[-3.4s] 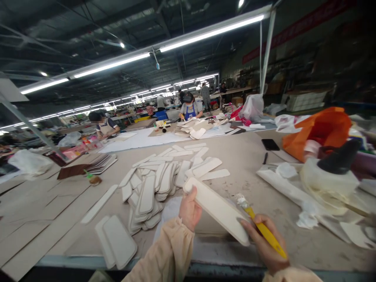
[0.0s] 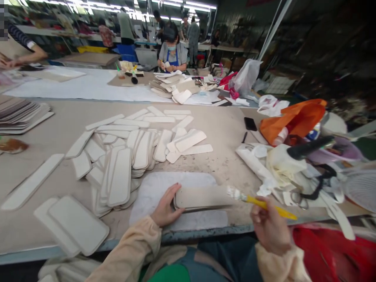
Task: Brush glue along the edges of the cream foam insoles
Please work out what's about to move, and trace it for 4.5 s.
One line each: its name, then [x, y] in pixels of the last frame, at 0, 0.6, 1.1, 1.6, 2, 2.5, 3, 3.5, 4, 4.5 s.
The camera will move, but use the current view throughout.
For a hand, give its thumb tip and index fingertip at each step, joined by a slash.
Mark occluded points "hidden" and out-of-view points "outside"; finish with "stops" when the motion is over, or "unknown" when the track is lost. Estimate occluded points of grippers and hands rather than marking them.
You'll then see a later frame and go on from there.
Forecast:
yellow-handled glue brush: [266, 205] [204, 197] [251, 200] [205, 204] [218, 204] [256, 203] [226, 208] [239, 212] [261, 185] [271, 184]
right hand: [268, 201]/[259, 199] [206, 194]/[201, 194] [249, 195]/[244, 195] [207, 200]/[201, 201] [219, 199]/[213, 201] [252, 198]/[248, 199] [222, 206]/[218, 198] [232, 211]/[229, 203] [260, 183]/[251, 179] [274, 181]/[262, 178]

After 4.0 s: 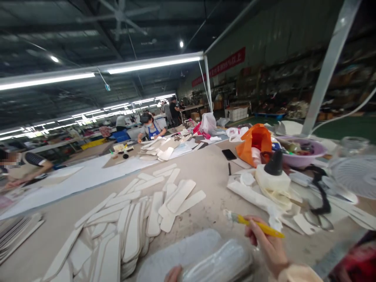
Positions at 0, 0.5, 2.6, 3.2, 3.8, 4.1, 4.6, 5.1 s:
yellow-handled glue brush: [254, 224] [267, 216] [265, 211] [257, 228] [245, 243] stops
cream foam insole pad: [181, 196] [181, 196] hidden [217, 246] [211, 264] stops
right hand: [250, 222]/[244, 220] [267, 212]/[259, 211] [263, 211]/[257, 208] [246, 231]/[252, 228] [238, 249]/[239, 243] [238, 250]/[239, 244] [238, 251]/[239, 244] [241, 253]/[237, 247]

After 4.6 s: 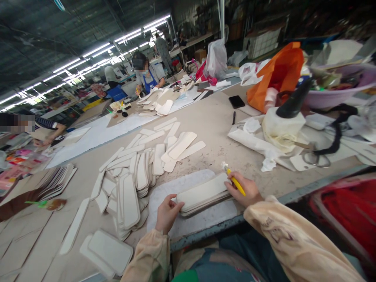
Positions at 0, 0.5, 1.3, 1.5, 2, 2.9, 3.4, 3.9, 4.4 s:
yellow-handled glue brush: [234, 179] [234, 179] [242, 173] [240, 174] [235, 190] [247, 236] [257, 233] [287, 181] [343, 147]
beige insole backing piece: [203, 193] [203, 193] [202, 190] [200, 184] [187, 189] [186, 216] [192, 213] [223, 177] [245, 163]
cream foam insole pad: [203, 191] [202, 192] [205, 188] [203, 183] [188, 191] [179, 225] [187, 221] [226, 175] [255, 156]
left hand: [182, 202]/[177, 197] [184, 201]/[176, 198] [184, 197]/[178, 197] [180, 185]/[175, 183] [160, 173]/[157, 166] [150, 209]/[153, 190] [175, 203]/[180, 187] [212, 159]/[212, 156] [218, 111]/[222, 120]
right hand: [227, 183]/[229, 179] [229, 184]/[226, 181] [233, 180]/[237, 174] [230, 187]/[236, 175] [224, 199]/[233, 190] [224, 236]/[243, 227] [236, 235]/[254, 225] [268, 182]/[280, 181] [323, 170]/[329, 152]

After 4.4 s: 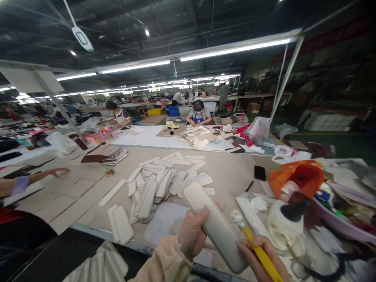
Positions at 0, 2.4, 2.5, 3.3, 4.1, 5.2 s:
yellow-handled glue brush: [256, 248] [216, 214] [216, 216] [190, 222] [213, 230] [192, 229]
beige insole backing piece: [215, 226] hidden [123, 220] [125, 218] stops
cream foam insole pad: [215, 225] hidden [123, 219] [125, 217] stops
right hand: [241, 250]/[254, 248] [211, 214]/[214, 216] [213, 214]/[213, 217] [189, 220]/[187, 224] [211, 225]/[209, 230] [190, 227]/[187, 230]

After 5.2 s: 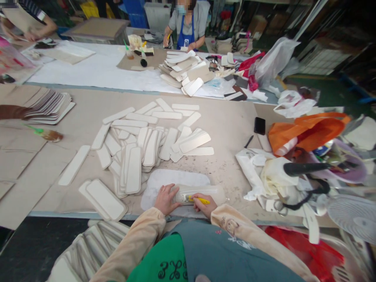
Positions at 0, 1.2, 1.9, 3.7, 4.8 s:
yellow-handled glue brush: [197, 199] [213, 205] [205, 199] hidden hidden
right hand: [194, 199]/[190, 199] [211, 206]/[207, 203] [204, 202]/[199, 199] unknown

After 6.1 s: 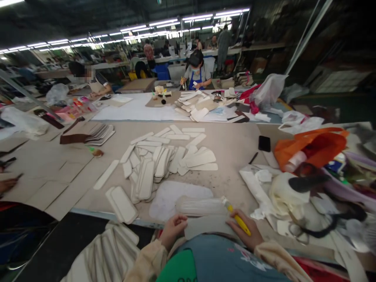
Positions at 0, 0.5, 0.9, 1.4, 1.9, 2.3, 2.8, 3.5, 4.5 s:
yellow-handled glue brush: [236, 217] [229, 204] [226, 200] [226, 201] [226, 200] [226, 198] [218, 210] [229, 199] [227, 202]
cream foam insole pad: [207, 226] [203, 209] [201, 206] [201, 205] [201, 205] [200, 205] [197, 204] [201, 205] [201, 205]
left hand: [188, 222]/[187, 220] [184, 209]/[181, 205] [183, 205]/[180, 201] [182, 205]/[180, 201] [182, 204]/[180, 199] stops
right hand: [230, 219]/[233, 218] [225, 208]/[226, 207] [223, 202]/[224, 201] [222, 202]/[223, 201] [221, 202]/[222, 200] [223, 201]/[222, 198] [216, 209]/[214, 210] [225, 203]/[225, 199] [224, 208]/[223, 203]

